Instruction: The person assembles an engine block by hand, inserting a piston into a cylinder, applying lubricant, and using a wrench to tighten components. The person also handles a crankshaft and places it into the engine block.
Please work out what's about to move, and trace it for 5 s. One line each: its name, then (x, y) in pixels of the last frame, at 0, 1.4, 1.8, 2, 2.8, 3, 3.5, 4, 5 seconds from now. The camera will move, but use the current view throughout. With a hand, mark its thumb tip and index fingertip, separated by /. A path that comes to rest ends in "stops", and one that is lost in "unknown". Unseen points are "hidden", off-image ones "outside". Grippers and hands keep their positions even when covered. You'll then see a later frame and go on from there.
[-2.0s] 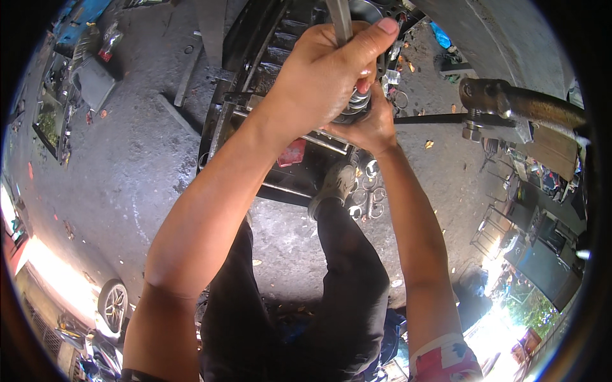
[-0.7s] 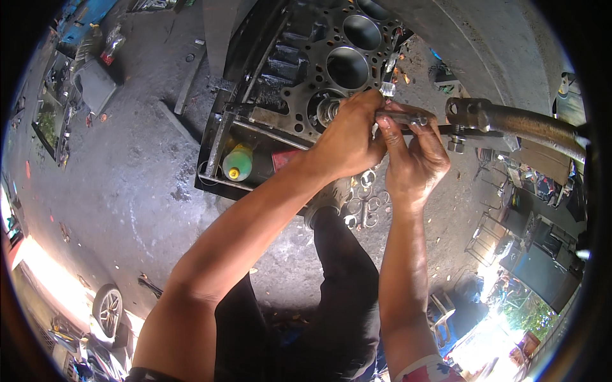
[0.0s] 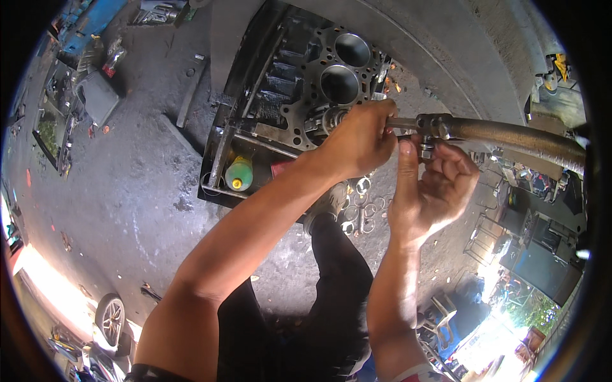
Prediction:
cylinder honing tool with steel stem: (338, 120) (332, 125) (332, 126) (334, 126) (352, 128) (350, 129) (350, 130) (340, 126) (337, 132)
long steel drive shaft with coupling: (512, 136) (512, 136) (512, 136) (512, 136) (512, 136) (512, 136) (512, 136) (512, 136) (524, 195)
left hand: (389, 136)/(387, 128) (384, 147)/(385, 131) (383, 150)/(384, 131) (388, 148)/(389, 129) (373, 127)/(375, 123) (370, 128)/(372, 123) (370, 132)/(372, 109) (326, 153)/(321, 98) (319, 156)/(313, 99)
right hand: (402, 144)/(433, 141) (442, 144)/(412, 152) (443, 143)/(421, 150) (438, 142)/(416, 152) (453, 141)/(413, 152) (442, 138)/(411, 146) (452, 146)/(419, 154) (353, 159)/(361, 152) (339, 144)/(366, 124)

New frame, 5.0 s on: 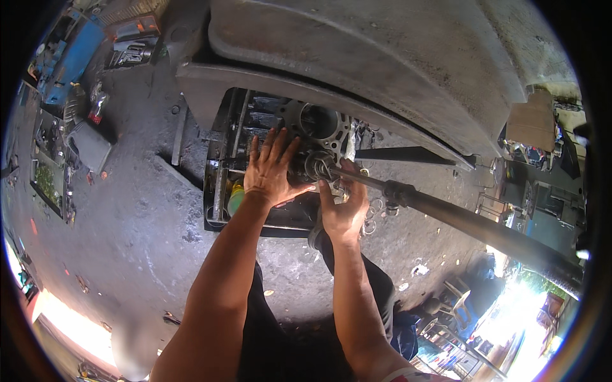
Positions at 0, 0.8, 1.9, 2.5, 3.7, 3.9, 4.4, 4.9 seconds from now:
cylinder honing tool with steel stem: (322, 167) (321, 163) (321, 161) (319, 161) (321, 157) (322, 155) (325, 154) (316, 149)
long steel drive shaft with coupling: (488, 232) (496, 230) (485, 221) (483, 218) (464, 193) (462, 186) (457, 174) (390, 146)
plastic bottle of yellow liquid with yellow cap: (235, 200) (235, 200) (235, 200) (235, 200) (235, 200) (235, 200) (240, 207) (255, 235)
left hand: (310, 187)/(297, 135) (308, 184)/(294, 135) (306, 181)/(294, 134) (309, 181)/(294, 134) (294, 180)/(275, 141) (241, 198)/(218, 178) (248, 213)/(237, 204) (255, 237)/(248, 229)
right hand: (325, 181)/(347, 160) (314, 169)/(334, 155) (320, 166)/(338, 157) (316, 169)/(336, 152) (324, 167)/(337, 154) (322, 162)/(338, 152) (324, 160)/(340, 148) (318, 175)/(342, 158)

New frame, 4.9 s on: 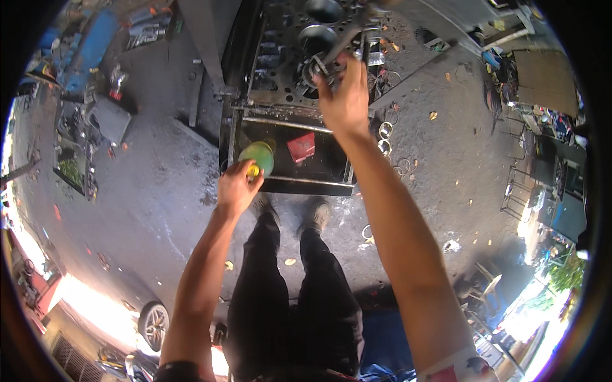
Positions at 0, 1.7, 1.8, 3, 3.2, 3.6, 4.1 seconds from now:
long steel drive shaft with coupling: (368, 11) outside stops
plastic bottle of yellow liquid with yellow cap: (256, 159) (330, 219) (331, 216) (354, 209) (348, 206) (306, 196) (270, 151)
left hand: (262, 173)/(255, 165) (281, 119)/(280, 121) (281, 120)/(279, 124) (270, 143)/(271, 146) (266, 146)/(267, 150) (273, 166)/(272, 154) (255, 158)/(245, 149)
right hand: (318, 85)/(340, 63) (316, 247)/(334, 209) (319, 244)/(338, 208) (329, 236)/(347, 194) (323, 232)/(344, 196) (287, 224)/(311, 185) (338, 225)/(355, 210)

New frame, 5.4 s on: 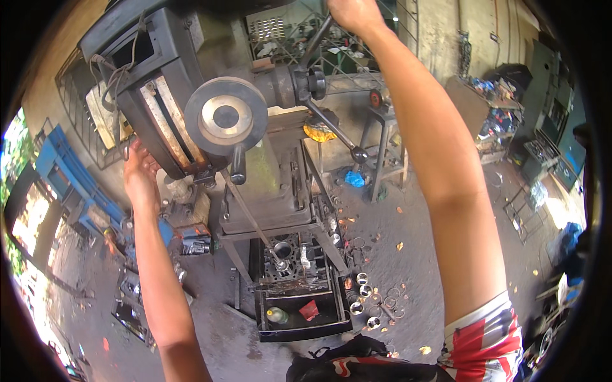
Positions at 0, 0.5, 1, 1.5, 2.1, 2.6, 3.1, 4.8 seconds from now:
three-spoke drill press feed handle: (314, 86) (306, 82) hidden hidden (342, 66) (347, 75) (354, 90) (332, 65)
left hand: (130, 146)/(141, 138) (149, 143)/(161, 152) (100, 126)/(105, 112) (142, 130)/(156, 126) (163, 137)/(170, 138) (163, 136)/(171, 139) (170, 137)/(174, 138) (169, 141)/(170, 135)

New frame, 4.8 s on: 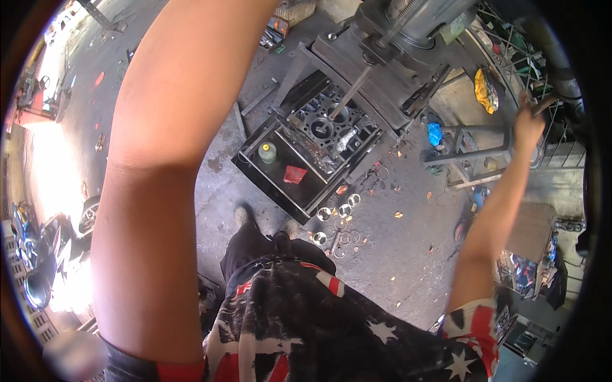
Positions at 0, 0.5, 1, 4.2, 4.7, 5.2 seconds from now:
three-spoke drill press feed handle: (559, 95) (556, 94) (554, 143) (550, 104) (541, 116) (531, 129)

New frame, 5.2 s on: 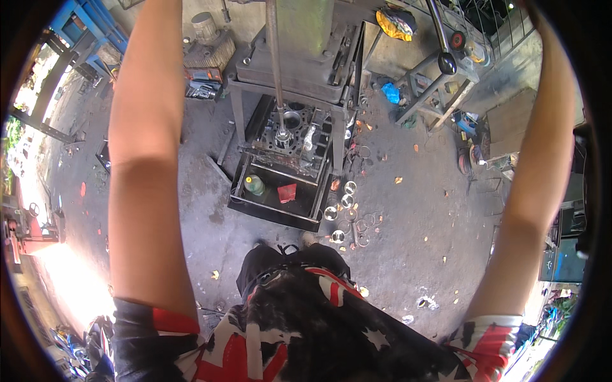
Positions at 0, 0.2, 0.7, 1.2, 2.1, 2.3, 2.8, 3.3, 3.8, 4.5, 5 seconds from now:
cylinder honing tool with steel stem: (283, 136) (283, 136) (290, 138) (285, 137) (276, 128) (274, 127) (272, 123) stops
long steel drive shaft with coupling: (274, 53) (274, 53) (363, 88) (355, 85) (331, 97) (329, 101) (334, 100) (336, 104) (341, 106) (347, 109) (356, 109)
three-spoke drill press feed handle: (437, 24) (438, 1) hidden hidden hidden hidden hidden hidden hidden hidden hidden
left hand: outside outside (174, 233)/(173, 239) (160, 257)/(160, 264) (284, 125)/(290, 127) (289, 118)/(297, 129) (292, 113)/(301, 133) (293, 113)/(303, 127) (290, 104)/(306, 118) (293, 111)/(307, 127) (269, 122)/(267, 124)

